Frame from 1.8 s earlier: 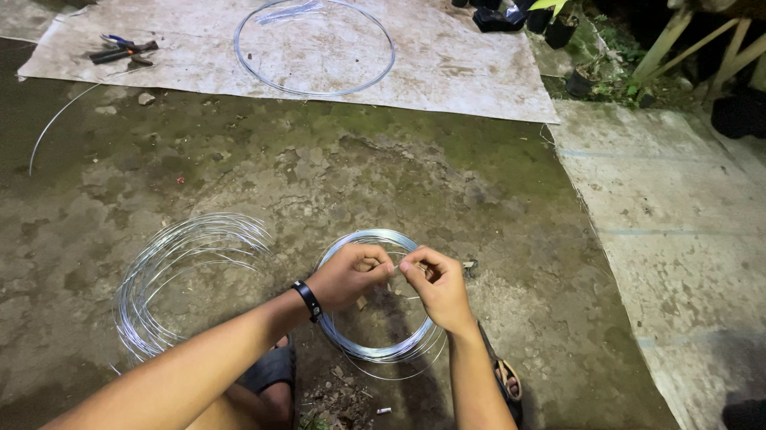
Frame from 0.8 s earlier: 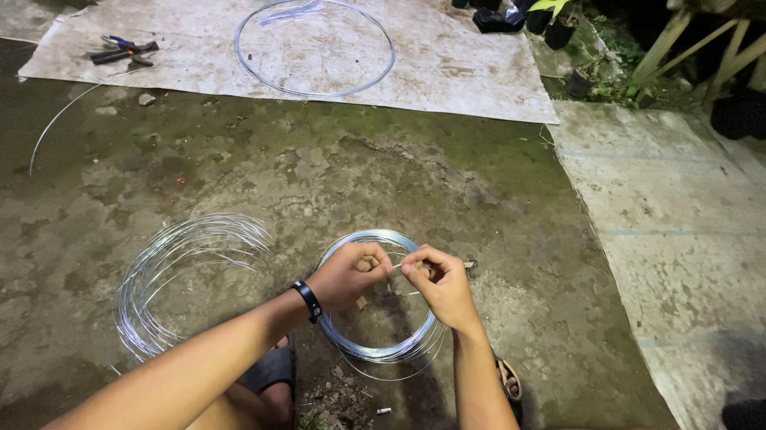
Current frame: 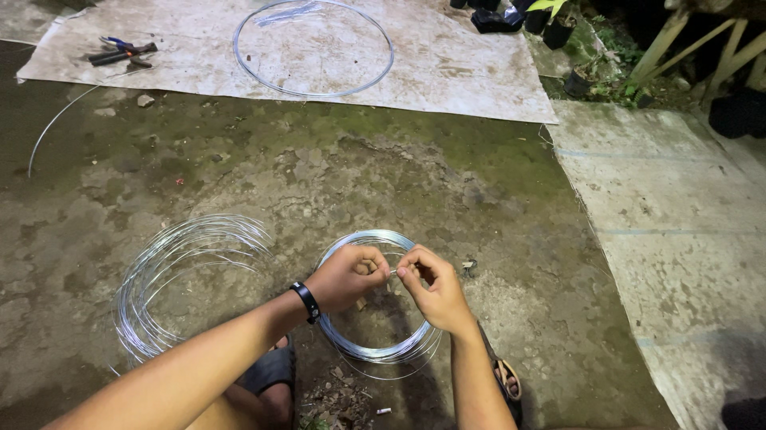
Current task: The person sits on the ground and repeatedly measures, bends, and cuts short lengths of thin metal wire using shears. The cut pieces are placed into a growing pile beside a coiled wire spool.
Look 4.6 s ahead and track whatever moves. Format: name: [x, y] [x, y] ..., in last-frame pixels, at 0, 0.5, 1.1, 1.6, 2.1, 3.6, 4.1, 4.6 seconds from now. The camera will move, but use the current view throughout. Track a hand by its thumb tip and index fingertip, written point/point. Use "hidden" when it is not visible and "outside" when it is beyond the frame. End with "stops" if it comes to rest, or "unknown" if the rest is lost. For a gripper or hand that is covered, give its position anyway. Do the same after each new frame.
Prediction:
thin silver wire strands: [394, 271] [393, 272] [396, 271] [390, 284] [390, 272] [372, 238] stops
left hand: [386, 274]/[386, 278] [388, 274]/[385, 278] [388, 275]/[384, 280] [387, 286]/[381, 288] [391, 264]/[381, 252] [365, 226]/[368, 230] [371, 243]/[373, 246] [371, 243]/[372, 245]
right hand: [398, 272]/[400, 274] [396, 269]/[400, 275] [409, 264]/[404, 269] [392, 287]/[394, 288] [394, 273]/[398, 280] [392, 271]/[391, 276] [382, 270]/[380, 268] [375, 274]/[376, 276]

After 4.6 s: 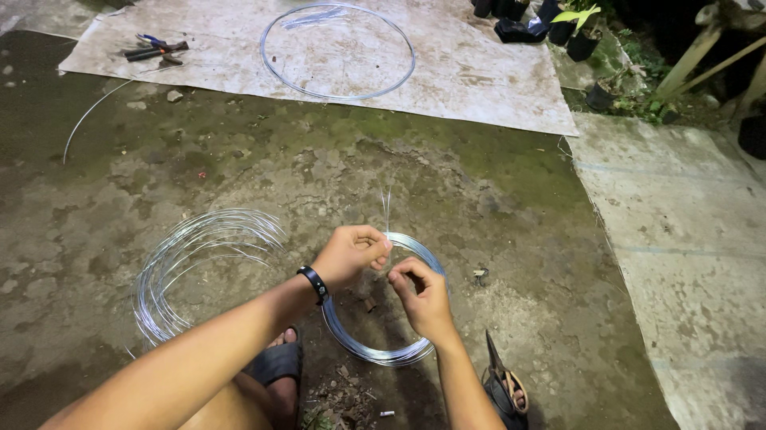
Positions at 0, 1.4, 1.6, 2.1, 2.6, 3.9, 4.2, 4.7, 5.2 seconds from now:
thin silver wire strands: [388, 239] [384, 236] [396, 256] [404, 262] [384, 302] [398, 291] [391, 282] [385, 269] [387, 274]
left hand: [388, 245]/[388, 247] [382, 241]/[384, 242] [393, 257]/[395, 258] [397, 276]/[396, 278] [370, 307]/[374, 302] [398, 291]/[391, 302] [384, 282]/[374, 291] [354, 261]/[354, 272] [382, 268]/[374, 271]
right hand: [390, 276]/[392, 278] [384, 293]/[387, 289] [398, 269]/[394, 266] [411, 259]/[407, 265] [391, 297]/[398, 302] [400, 290]/[409, 305] [402, 284]/[405, 297] [413, 278]/[418, 294] [394, 277]/[396, 292]

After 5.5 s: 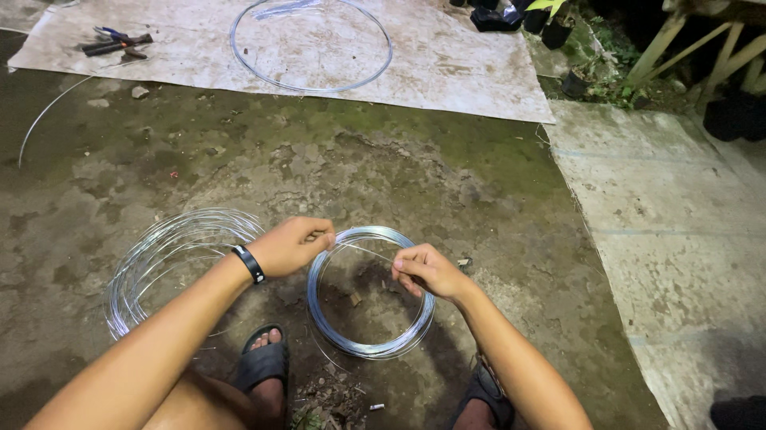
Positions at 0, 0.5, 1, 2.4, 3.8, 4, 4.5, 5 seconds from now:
thin silver wire strands: [365, 251] [371, 273] [366, 255] [369, 267] [378, 280] [376, 282] [376, 275] [375, 275]
left hand: [334, 239]/[328, 246] [363, 269]/[354, 271] [337, 248]/[333, 250] [354, 262]/[346, 265] [376, 279]/[367, 287] [373, 281]/[366, 286] [368, 273]/[363, 274] [369, 274]/[363, 275]
right hand: [395, 263]/[396, 279] [373, 270]/[377, 286] [392, 267]/[392, 282] [385, 274]/[386, 289] [379, 281]/[387, 295] [378, 285]/[387, 300] [388, 275]/[386, 284] [380, 278]/[386, 283]

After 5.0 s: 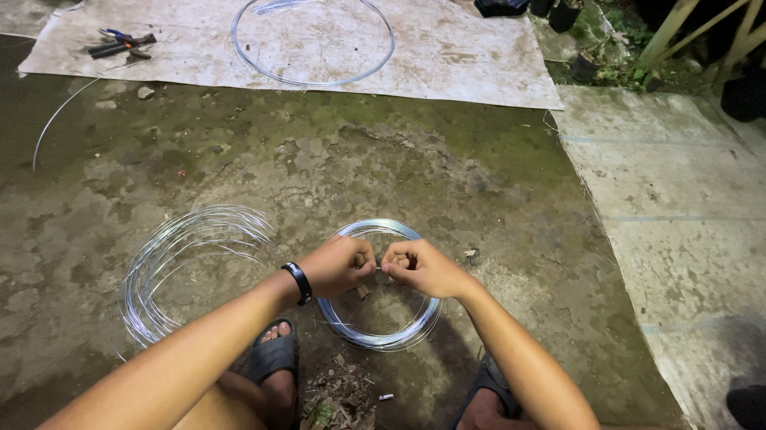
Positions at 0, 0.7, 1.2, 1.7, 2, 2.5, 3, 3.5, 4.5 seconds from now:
large metal shears: hidden hidden hidden [501, 350] [505, 348] [496, 342] [498, 293] [409, 310] [384, 287]
thin silver wire strands: [378, 268] [377, 273] [378, 277] [376, 290] [377, 288] [360, 257] [368, 266] [368, 264] [375, 273]
left hand: [373, 267]/[366, 268] [373, 271]/[369, 276] [374, 276]/[370, 282] [374, 286]/[369, 290] [374, 288]/[366, 296] [355, 256]/[357, 259] [368, 258]/[365, 265] [366, 258]/[361, 270] [371, 271]/[369, 273]
right hand: [384, 271]/[390, 276] [382, 275]/[385, 279] [381, 278]/[386, 281] [489, 267]/[492, 268] [509, 362]/[519, 355] [495, 360]/[510, 350] [486, 293]/[497, 287] [413, 296]/[391, 304] [378, 303]/[373, 292]

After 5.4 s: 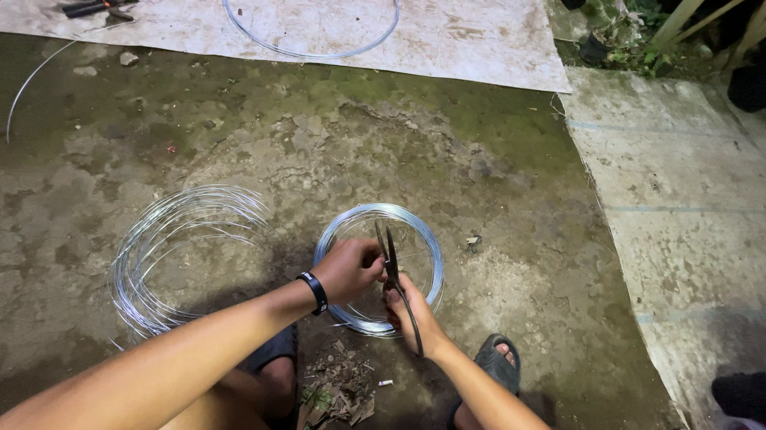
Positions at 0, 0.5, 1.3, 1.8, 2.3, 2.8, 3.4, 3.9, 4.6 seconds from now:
large metal shears: [394, 277] [392, 279] [393, 284] [409, 274] [436, 262] [439, 259] [441, 261] [442, 263] [477, 237]
thin silver wire strands: [385, 263] [382, 266] [384, 268] [384, 269] [403, 264] [403, 263] [403, 260] [401, 259] [354, 236]
left hand: [382, 260]/[382, 263] [379, 263]/[380, 260] [382, 264]/[381, 263] [382, 268]/[376, 269] [398, 261]/[393, 263] [401, 264]/[397, 264] [400, 257]/[394, 261] [399, 257]/[394, 261] [357, 229]/[352, 235]
right hand: [389, 291]/[378, 279] [383, 297]/[378, 287] [385, 313]/[380, 297] [397, 292]/[392, 285] [410, 270]/[408, 268] [409, 265]/[408, 269] [409, 259]/[409, 264] [408, 259]/[408, 265] [456, 237]/[457, 240]

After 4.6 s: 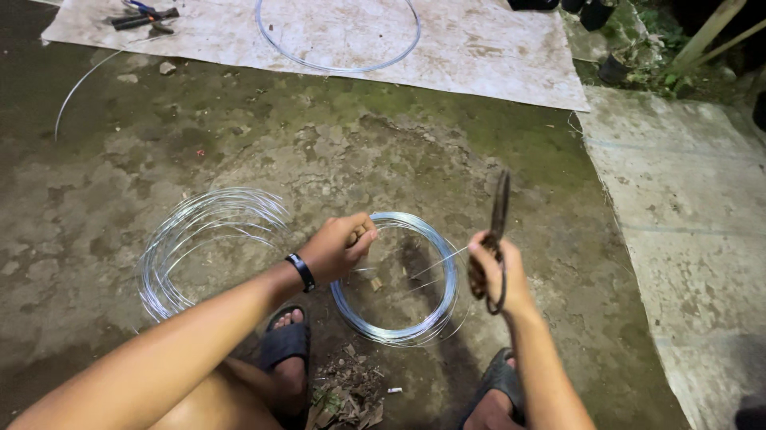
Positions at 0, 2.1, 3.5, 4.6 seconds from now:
large metal shears: [494, 241] [293, 300] [466, 369] [466, 369]
thin silver wire strands: [372, 239] hidden [377, 300] [346, 219]
left hand: [376, 233]/[370, 238] [363, 412]/[373, 407] [368, 291]/[377, 297] [350, 199]/[350, 200]
right hand: [472, 244]/[474, 247] [316, 323]/[322, 303] [460, 317]/[465, 322] [381, 278]/[383, 277]

